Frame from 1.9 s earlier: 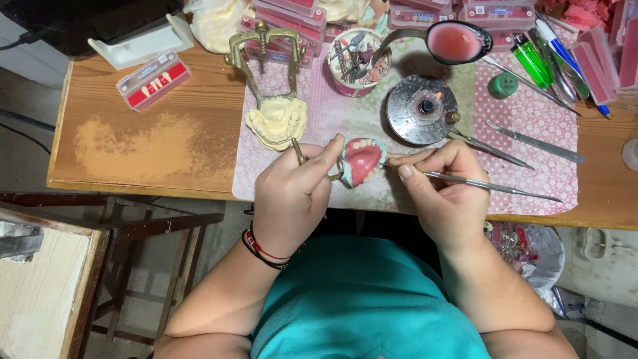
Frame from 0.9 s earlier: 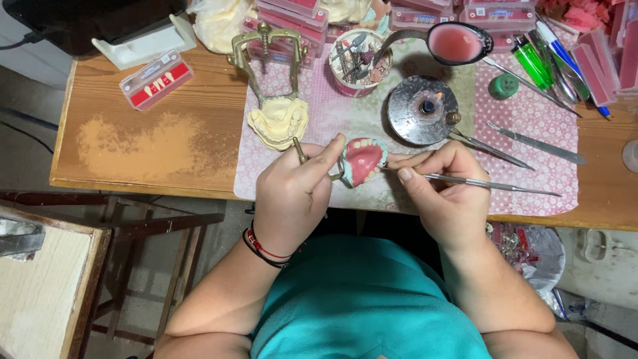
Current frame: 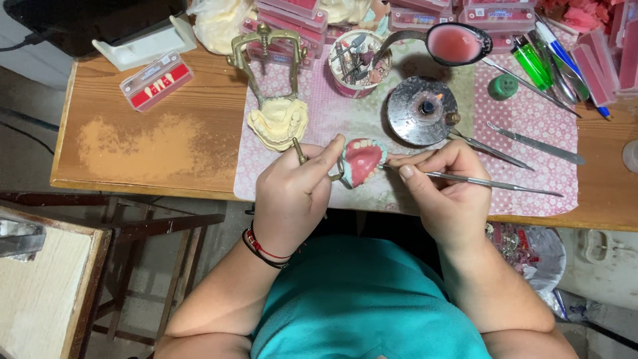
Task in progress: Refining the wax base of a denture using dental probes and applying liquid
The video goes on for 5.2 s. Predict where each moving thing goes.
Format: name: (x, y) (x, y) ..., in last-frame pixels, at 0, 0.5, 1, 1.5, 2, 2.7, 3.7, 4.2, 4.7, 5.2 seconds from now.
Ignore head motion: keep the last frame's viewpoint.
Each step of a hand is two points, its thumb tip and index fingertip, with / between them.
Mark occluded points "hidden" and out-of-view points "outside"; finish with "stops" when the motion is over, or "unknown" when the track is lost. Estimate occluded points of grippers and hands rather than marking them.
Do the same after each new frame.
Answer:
long double-ended metal dental probe: (473, 181) (474, 180) (477, 181) (480, 176) (461, 189) (453, 189) (460, 190) (463, 190) (465, 192) (470, 192)
right hand: (400, 167)/(421, 168) (403, 166)/(425, 168) (407, 168)/(428, 171) (410, 168)/(434, 167) (396, 180)/(416, 183) (394, 176)/(411, 180) (399, 174)/(416, 178) (400, 174)/(415, 179) (398, 177)/(415, 183) (403, 175)/(419, 184)

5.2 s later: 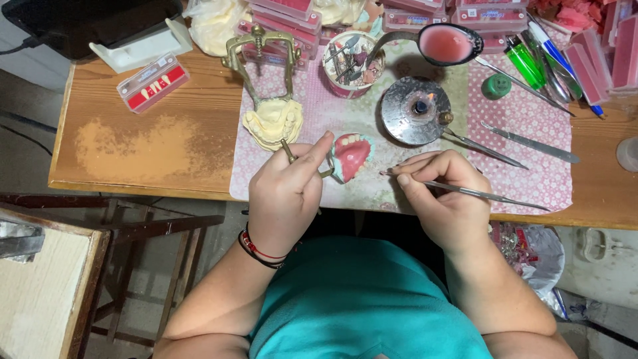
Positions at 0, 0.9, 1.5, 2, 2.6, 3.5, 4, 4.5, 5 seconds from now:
pink wax denture on brass articulator arm: (349, 160) (348, 159) (348, 159) (352, 167) (353, 147) (369, 168) stops
long double-ended metal dental probe: (464, 190) (462, 187) (495, 182) outside outside (486, 193) (480, 192) (472, 193) (471, 195)
left hand: (303, 162)/(331, 138) (303, 162)/(330, 139) (304, 163)/(331, 138) (312, 172)/(319, 121) (324, 185)/(333, 123) (349, 173)/(356, 142) (348, 172)/(345, 144) (347, 171)/(353, 148) (346, 171)/(353, 148)
right hand: (397, 174)/(413, 183) (396, 174)/(411, 179) (423, 170)/(446, 175) (503, 19)/outside (508, 2)/(551, 5) (423, 175)/(440, 174) (412, 174)/(430, 179) (406, 172)/(421, 180) (403, 173)/(419, 181)

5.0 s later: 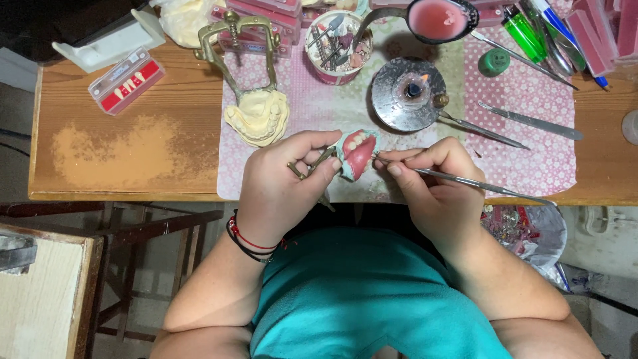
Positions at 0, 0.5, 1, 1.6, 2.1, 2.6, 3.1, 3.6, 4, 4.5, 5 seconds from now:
long double-ended metal dental probe: (466, 182) (466, 182) (462, 187) stops
right hand: (393, 162)/(410, 170) (395, 162)/(413, 171) (390, 165)/(406, 173) (388, 167)/(404, 178) (392, 168)/(413, 176) (384, 170)/(404, 171) (382, 169)/(403, 171) (377, 175)/(396, 176) (379, 172)/(397, 174) (378, 175)/(397, 177) (382, 172)/(400, 174)

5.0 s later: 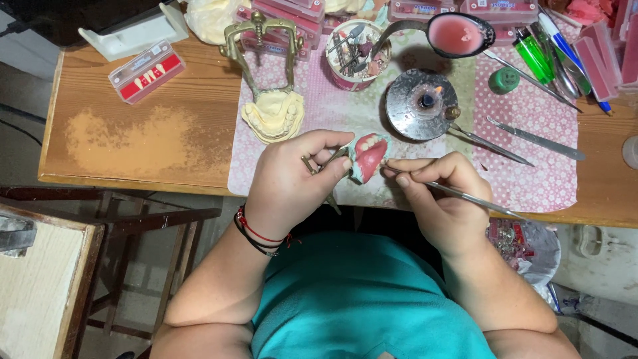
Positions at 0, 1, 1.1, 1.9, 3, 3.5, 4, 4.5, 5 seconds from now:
right hand: (394, 176)/(411, 179) (387, 181)/(407, 183) (384, 182)/(405, 184) (384, 183)/(402, 186) (386, 184)/(404, 185) (383, 184)/(401, 187) (388, 180)/(407, 183) (387, 181)/(405, 184) (383, 186)/(398, 189)

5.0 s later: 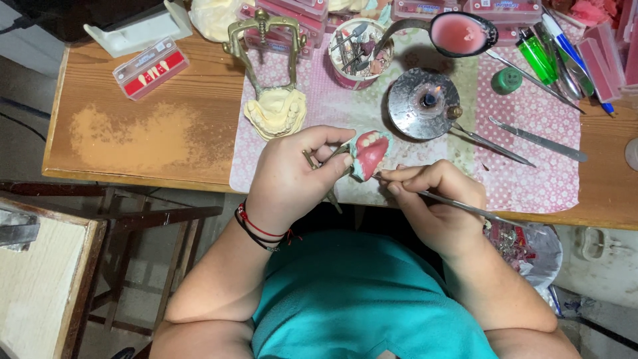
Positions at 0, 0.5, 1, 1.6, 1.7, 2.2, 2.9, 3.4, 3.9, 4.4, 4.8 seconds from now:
pink wax denture on brass articulator arm: (368, 157) (365, 156) (364, 156) (350, 141) (345, 137) (343, 136) (321, 118) (317, 110) (321, 128) (363, 168) (383, 171)
long double-ended metal dental probe: (461, 205) (473, 208) (488, 208) (482, 217) (479, 215) (490, 205) outside outside (585, 93) (557, 130) (568, 137)
left hand: (342, 157)/(350, 138) (341, 157)/(349, 137) (341, 155)/(346, 136) (326, 145)/(323, 125) (323, 142)/(318, 122) (322, 145)/(315, 122) (306, 158)/(290, 102) (305, 156)/(284, 93) (322, 173)/(298, 97) (361, 206)/(343, 126) (374, 200)/(363, 130)
right hand: (384, 185)/(399, 187) (388, 182)/(402, 186) (393, 178)/(408, 185) (393, 183)/(406, 188) (394, 183)/(406, 189) (403, 175)/(418, 179) (515, 41)/(561, 23) outside (575, 95)/(579, 97) (543, 121)/(546, 112) outside

